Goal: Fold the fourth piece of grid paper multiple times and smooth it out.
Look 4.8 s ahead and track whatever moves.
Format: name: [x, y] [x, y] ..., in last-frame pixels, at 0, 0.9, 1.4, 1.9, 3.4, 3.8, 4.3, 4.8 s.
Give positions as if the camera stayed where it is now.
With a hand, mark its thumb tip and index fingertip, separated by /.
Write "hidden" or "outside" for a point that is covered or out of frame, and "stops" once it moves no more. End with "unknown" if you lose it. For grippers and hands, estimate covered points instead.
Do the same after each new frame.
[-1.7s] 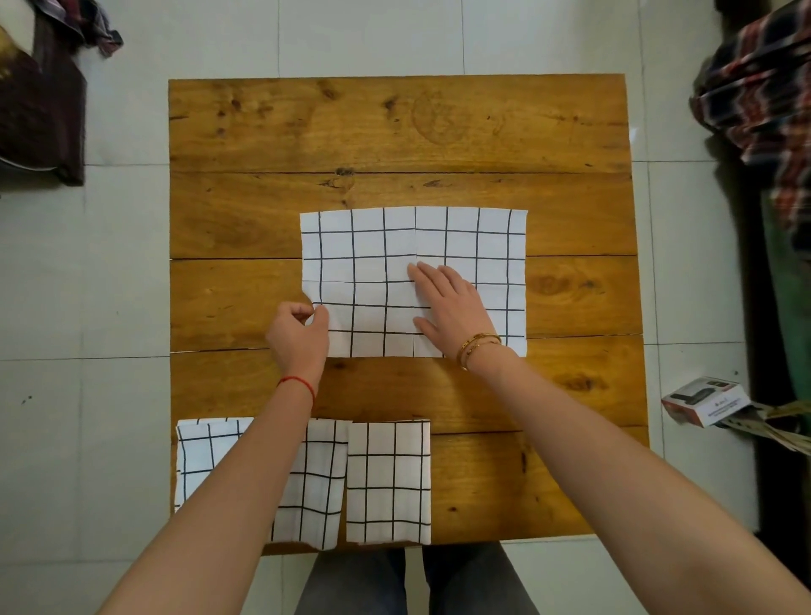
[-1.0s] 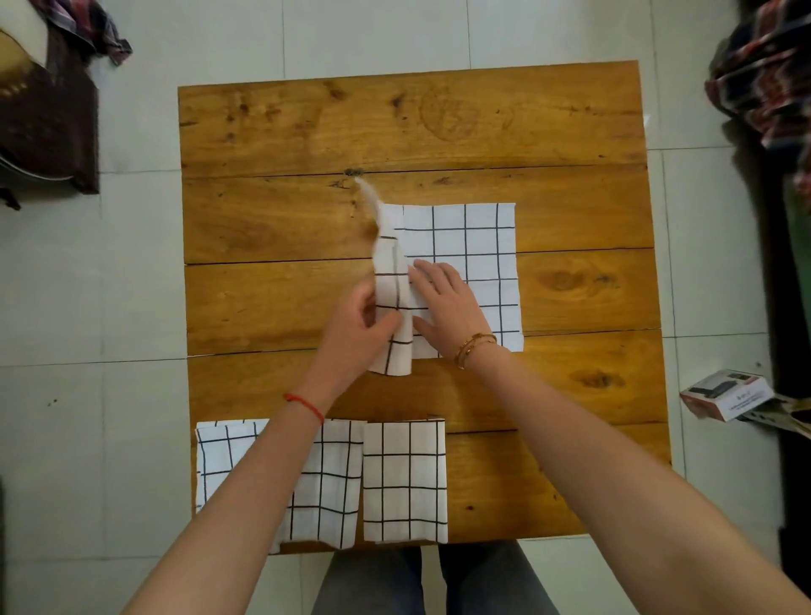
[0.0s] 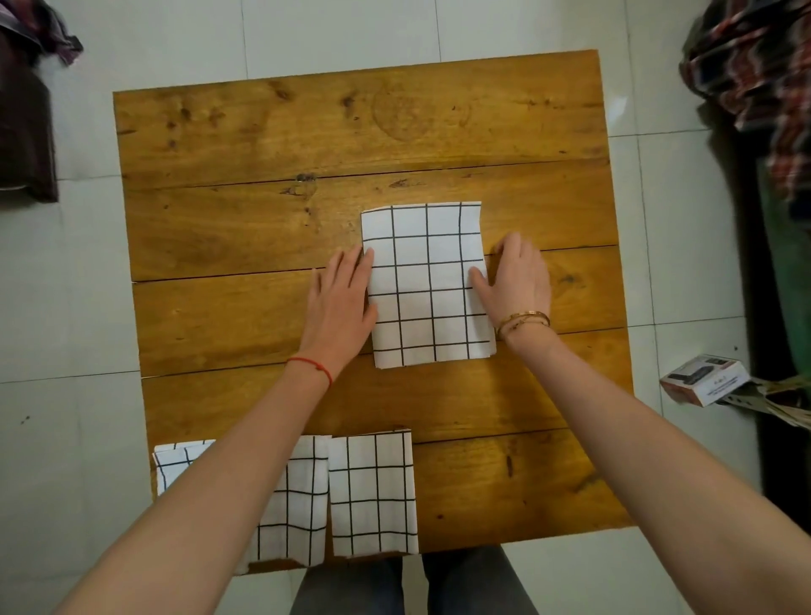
white grid-patterned sheet: [427, 284] [429, 285] [424, 285] [421, 293] [423, 289] [414, 289] [404, 299] [405, 321]
left hand: [372, 298]/[367, 246] [377, 277]/[369, 222] [376, 340]/[376, 293] [378, 387]/[372, 341] [370, 296]/[356, 283] [362, 296]/[358, 286] [357, 301]/[366, 300] [354, 326]/[337, 321]
right hand: [479, 265]/[500, 256] [471, 245]/[481, 206] [431, 314]/[428, 274] [411, 390]/[402, 348] [476, 277]/[483, 280] [462, 286]/[465, 286] [459, 295]/[449, 296] [463, 320]/[491, 271]

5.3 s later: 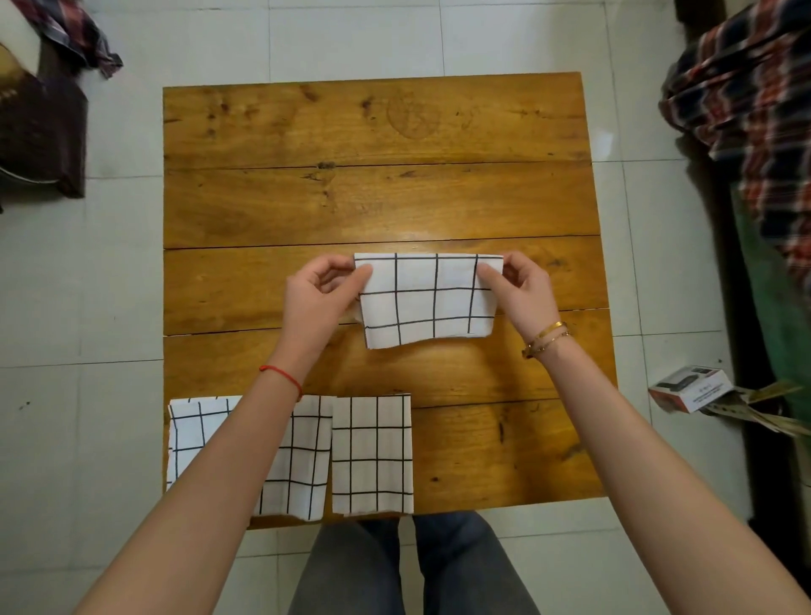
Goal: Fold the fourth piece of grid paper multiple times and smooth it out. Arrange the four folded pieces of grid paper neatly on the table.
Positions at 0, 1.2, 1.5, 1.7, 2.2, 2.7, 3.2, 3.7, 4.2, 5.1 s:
white grid-patterned sheet: [427, 297] [423, 296] [424, 296] [420, 296] [422, 297] [422, 297] [419, 296] [422, 290] [440, 368] [436, 459]
left hand: [371, 272]/[360, 265] [373, 312]/[373, 265] [377, 310]/[374, 262] [378, 310]/[375, 262] [367, 353]/[368, 317] [369, 353]/[368, 317] [382, 314]/[356, 320] [383, 304]/[372, 299] [409, 380]/[400, 362] [412, 492]/[397, 444]
right hand: [479, 265]/[486, 278] [393, 302]/[392, 267] [451, 297]/[458, 264] [459, 294]/[471, 262] [403, 347]/[400, 314] [480, 358]/[478, 334] [451, 256]/[451, 250] [460, 278]/[458, 271] [474, 382]/[481, 367] [466, 480]/[476, 464]

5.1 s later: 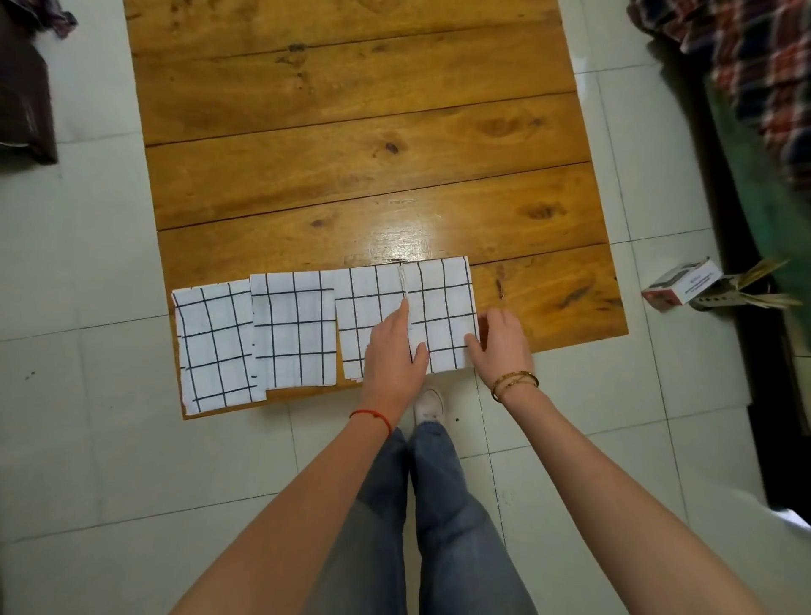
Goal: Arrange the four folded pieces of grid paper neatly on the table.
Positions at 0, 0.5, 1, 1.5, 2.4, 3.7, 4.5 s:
left hand: [421, 341]/[401, 300] [409, 363]/[400, 320] [361, 370]/[343, 331] [347, 369]/[331, 331] [266, 378]/[249, 343] [200, 384]/[180, 349] [214, 394]/[192, 364]
right hand: [471, 332]/[480, 319] [478, 338]/[481, 313] [424, 349]/[417, 319] [422, 357]/[422, 322] [343, 357]/[341, 327] [287, 352]/[283, 320] [336, 352]/[339, 320]

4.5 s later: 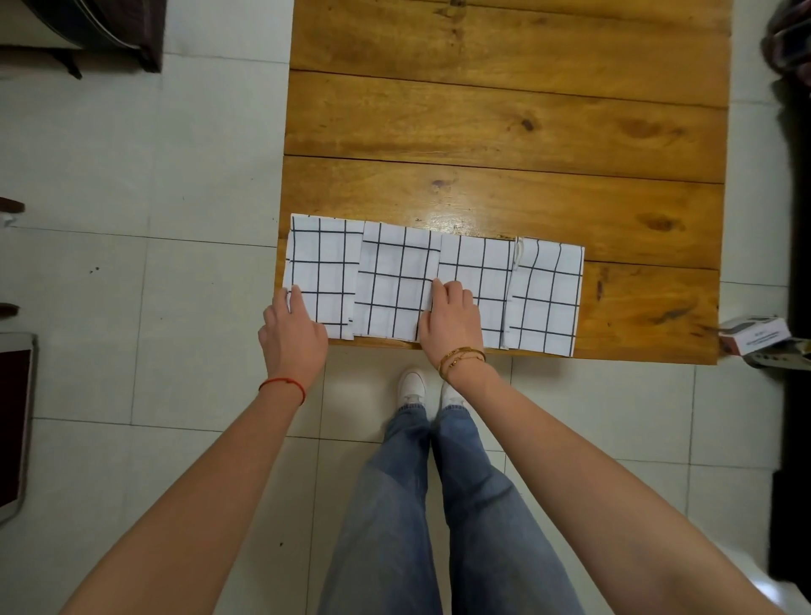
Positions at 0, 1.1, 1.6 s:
left hand: [308, 324]/[292, 291] [442, 330]/[442, 288] [439, 333]/[441, 291]
right hand: [432, 313]/[439, 283] [567, 327]/[579, 302] [559, 329]/[566, 301]

